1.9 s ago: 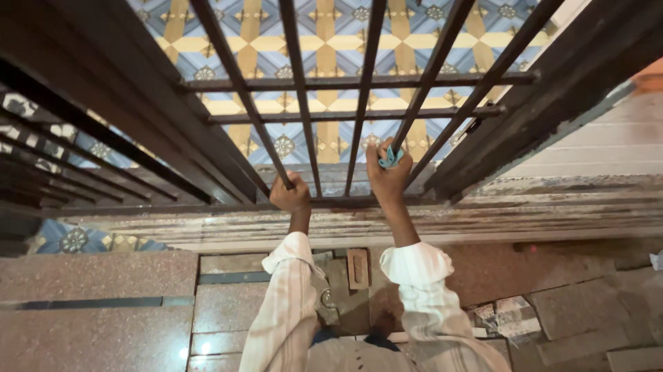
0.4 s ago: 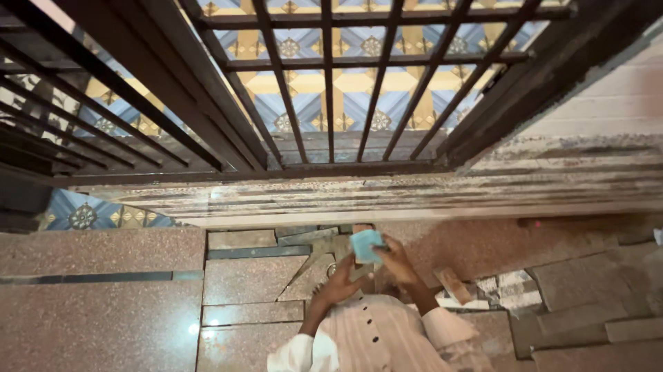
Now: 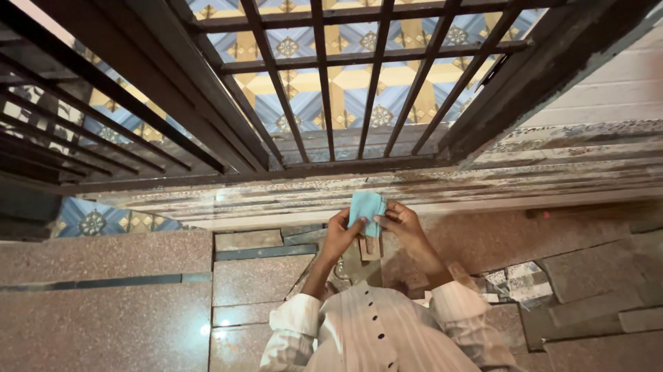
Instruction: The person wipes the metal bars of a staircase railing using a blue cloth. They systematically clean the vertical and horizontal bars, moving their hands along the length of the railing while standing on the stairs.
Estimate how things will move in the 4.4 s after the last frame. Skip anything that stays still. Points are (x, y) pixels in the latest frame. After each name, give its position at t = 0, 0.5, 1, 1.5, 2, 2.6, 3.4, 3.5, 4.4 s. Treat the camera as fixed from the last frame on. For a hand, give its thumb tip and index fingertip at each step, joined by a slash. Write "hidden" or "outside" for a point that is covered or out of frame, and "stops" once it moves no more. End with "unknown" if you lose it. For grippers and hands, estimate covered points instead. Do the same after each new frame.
blue cloth: (366, 212) (289, 188) (298, 136) (297, 101) (288, 86) (289, 94) (294, 107) (295, 108) (301, 121)
left hand: (364, 219)/(365, 214) (290, 193)/(284, 186) (297, 133)/(287, 128) (314, 88)/(302, 87) (318, 82)/(300, 99) (298, 77)/(297, 86) (318, 103)/(303, 117) (314, 98)/(302, 118) (309, 107)/(309, 118)
right hand: (378, 219)/(378, 210) (462, 156)/(465, 153) (474, 82)/(534, 52) (464, 80)/(526, 52) (468, 73)/(519, 57) (459, 85)/(513, 59) (469, 83)/(505, 66) (470, 80)/(495, 71) (455, 76)/(472, 78)

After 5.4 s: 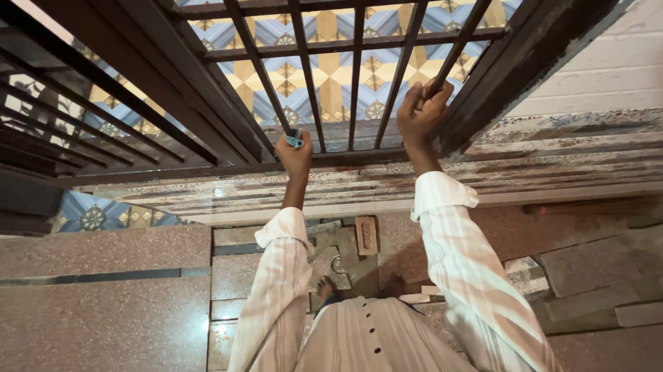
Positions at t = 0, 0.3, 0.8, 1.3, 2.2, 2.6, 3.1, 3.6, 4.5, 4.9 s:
blue cloth: (294, 141) (292, 136) (271, 77) (268, 79) (264, 81) (260, 83) (263, 78) (266, 74) (267, 75) hidden
left hand: (304, 130)/(303, 142) (302, 127)/(300, 132) (303, 66)/(284, 76) (301, 62)/(281, 89) (289, 61)/(283, 88) (273, 62)/(278, 91) (247, 72)/(273, 89) (241, 70)/(272, 88) (243, 70)/(274, 86) (247, 82)/(277, 97)

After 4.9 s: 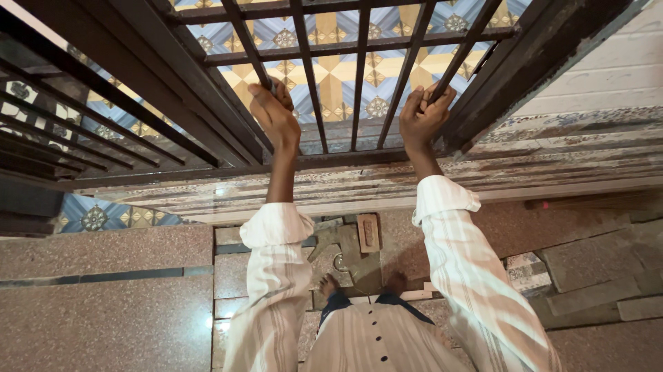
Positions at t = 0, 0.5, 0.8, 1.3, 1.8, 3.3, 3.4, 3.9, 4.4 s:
blue cloth: hidden hidden hidden hidden (272, 76) (265, 76) (267, 78) (281, 112) (299, 146)
left hand: (248, 87)/(280, 101) (265, 112)/(286, 121) (274, 125)/(293, 126) (272, 131)/(293, 133) (235, 66)/(274, 68) (235, 67)/(275, 71) (235, 67)/(278, 76) (256, 107)/(288, 115) (275, 136)/(301, 141)

